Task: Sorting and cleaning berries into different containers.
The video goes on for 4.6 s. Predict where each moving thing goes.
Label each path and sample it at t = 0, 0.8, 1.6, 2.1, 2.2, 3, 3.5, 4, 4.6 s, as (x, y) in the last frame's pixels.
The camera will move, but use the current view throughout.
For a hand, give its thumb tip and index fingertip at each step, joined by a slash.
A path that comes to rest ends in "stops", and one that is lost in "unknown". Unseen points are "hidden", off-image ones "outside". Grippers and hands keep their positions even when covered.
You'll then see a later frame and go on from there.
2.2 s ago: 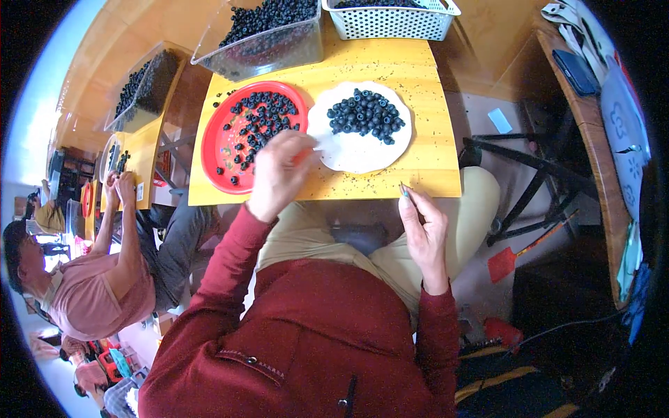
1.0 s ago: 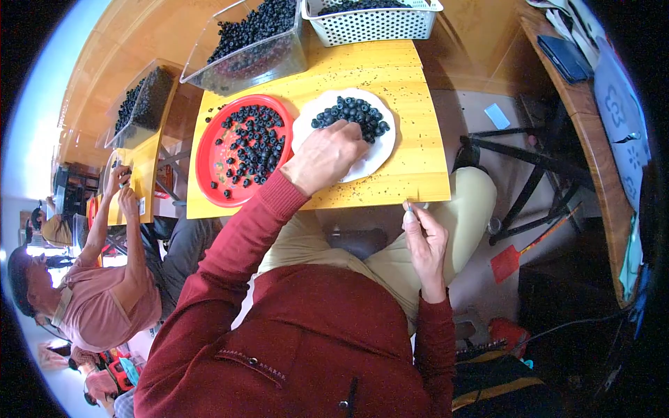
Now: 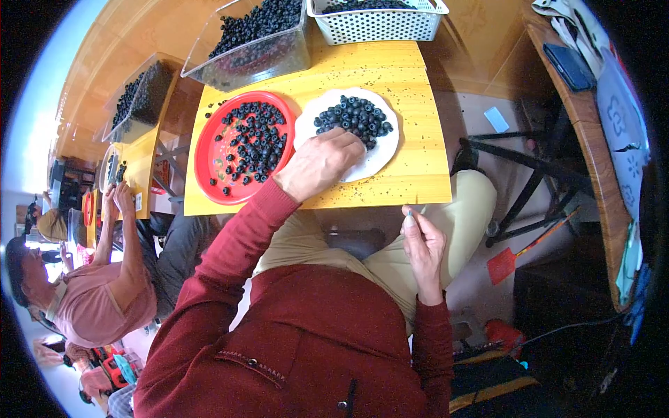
small teal-handled knife: (409, 213) (397, 194) (381, 193) (366, 191) (366, 188) (336, 192) (346, 191) (364, 186) (386, 194)
dark berry: hidden (366, 168) (349, 181) (335, 182) (335, 182) (327, 179) (327, 190) (326, 191) hidden
left hand: (353, 160)/(358, 155) (353, 164)/(363, 159) (336, 181)/(345, 174) (318, 181)/(329, 176) (317, 181)/(327, 175) (311, 178)/(321, 175) (314, 191)/(323, 185) (316, 193)/(322, 186) (296, 166)/(294, 159)
right hand: (407, 219)/(404, 206) (363, 185)/(371, 167) (355, 178)/(354, 176) (343, 178)/(338, 176) (344, 176)/(338, 175) (332, 198)/(338, 180) (342, 200)/(348, 184) (361, 193)/(360, 179) (383, 203)/(383, 191)

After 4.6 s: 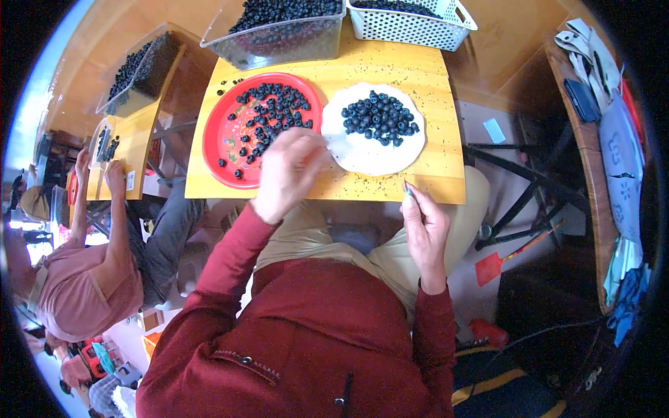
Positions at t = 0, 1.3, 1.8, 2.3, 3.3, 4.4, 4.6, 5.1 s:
small teal-handled knife: (409, 191) (421, 185) (415, 184) (421, 185) (403, 185) (399, 194) (429, 188) (410, 199)
dark berry: hidden (396, 162) (390, 171) (394, 169) (391, 176) (379, 197) (377, 194) (382, 196)
left hand: (322, 155)/(321, 147) (387, 159)/(394, 155) (381, 172)/(390, 164) (384, 169)/(394, 162) (379, 173)/(387, 168) (377, 193)/(367, 189) (371, 195)/(361, 186) (376, 201)/(365, 187)
right hand: (406, 199)/(404, 187) (399, 176)/(404, 162) (395, 176)/(393, 166) (396, 177)/(396, 170) (402, 190)/(398, 175) (399, 201)/(401, 183) (428, 194)/(425, 178) (394, 197)/(389, 205)

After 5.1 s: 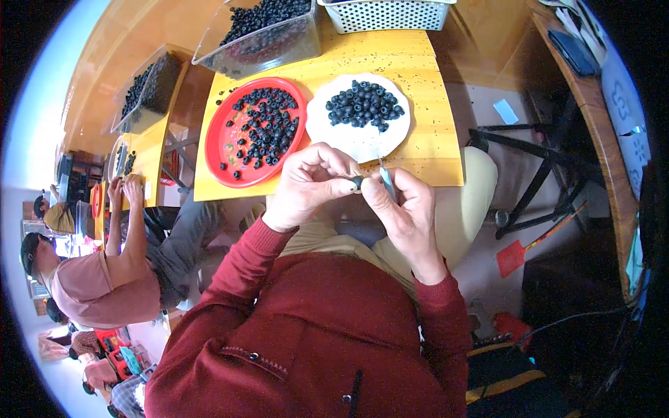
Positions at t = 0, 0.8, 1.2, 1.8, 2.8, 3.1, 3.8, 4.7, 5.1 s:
small teal-handled knife: (387, 182) (404, 193) (414, 200) (420, 203) (417, 189) (411, 187) (375, 168) (352, 171) (390, 157)
dark berry: hidden hidden hidden hidden (363, 140) (359, 143) (349, 151) (344, 160) (334, 172)
left hand: (351, 187)/(339, 174) (277, 148)/(273, 142) (371, 140)/(375, 127) (371, 139)/(378, 131) (354, 143)/(358, 137) (348, 142)/(354, 134) (336, 154)/(342, 146) (330, 159)/(337, 154) (321, 175)/(327, 171)
right hand: (366, 181)/(369, 190) (386, 186)/(383, 195) (396, 196)/(390, 200) (402, 198)/(397, 203) (397, 187)/(394, 190) (391, 182)/(388, 191) (366, 170)/(369, 164) (348, 173)/(351, 160) (383, 159)/(387, 150)

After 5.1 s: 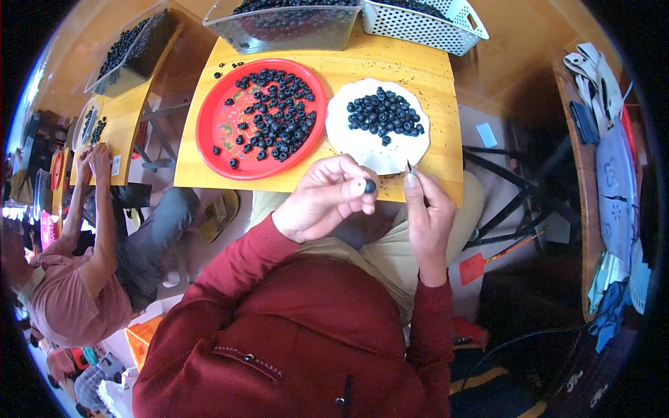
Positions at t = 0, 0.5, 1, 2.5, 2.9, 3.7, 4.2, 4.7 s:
small teal-handled knife: (410, 175) (392, 181) (396, 193) (415, 202) (421, 197) (418, 187) (409, 181) (399, 180)
dark berry: (369, 186) (354, 170) hidden hidden hidden hidden hidden hidden
dark berry: (386, 140) (386, 140) (386, 140) (387, 159) (389, 165) (391, 180) (378, 175) (361, 171)
left hand: (354, 187)/(362, 183) (342, 170)/(347, 163) (299, 138)/(297, 131) (391, 172)/(383, 155) (392, 163)/(388, 156) (381, 174)/(391, 172) (367, 171)/(378, 172) (347, 168)/(361, 166)
right hand: (406, 177)/(406, 166) (389, 186)/(389, 173) (394, 199)/(393, 188) (413, 206)/(408, 195) (420, 201)/(413, 189) (397, 176)/(390, 171) (387, 171)/(379, 167) (374, 174)/(368, 165)

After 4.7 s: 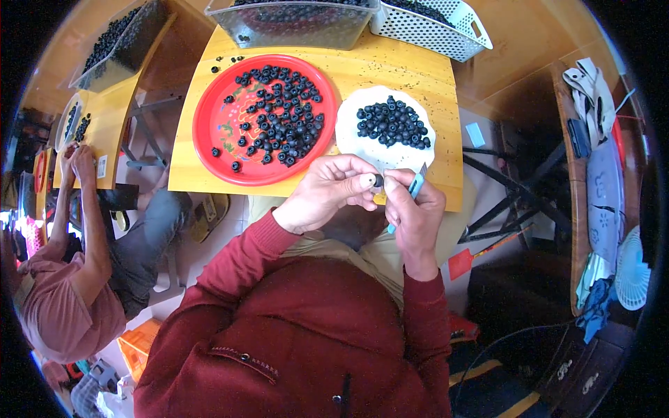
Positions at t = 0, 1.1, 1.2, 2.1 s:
small teal-handled knife: (413, 190) (388, 192) (389, 195) (406, 209)
dark berry: (378, 181) (378, 178) (379, 182) (393, 197)
left hand: (365, 177)/(377, 176) (363, 174)/(374, 172) (365, 176)/(376, 174) (380, 190)/(389, 189)
right hand: (389, 183)/(383, 174) (384, 194)/(387, 176) (386, 197)/(388, 178) (401, 213)/(401, 192)

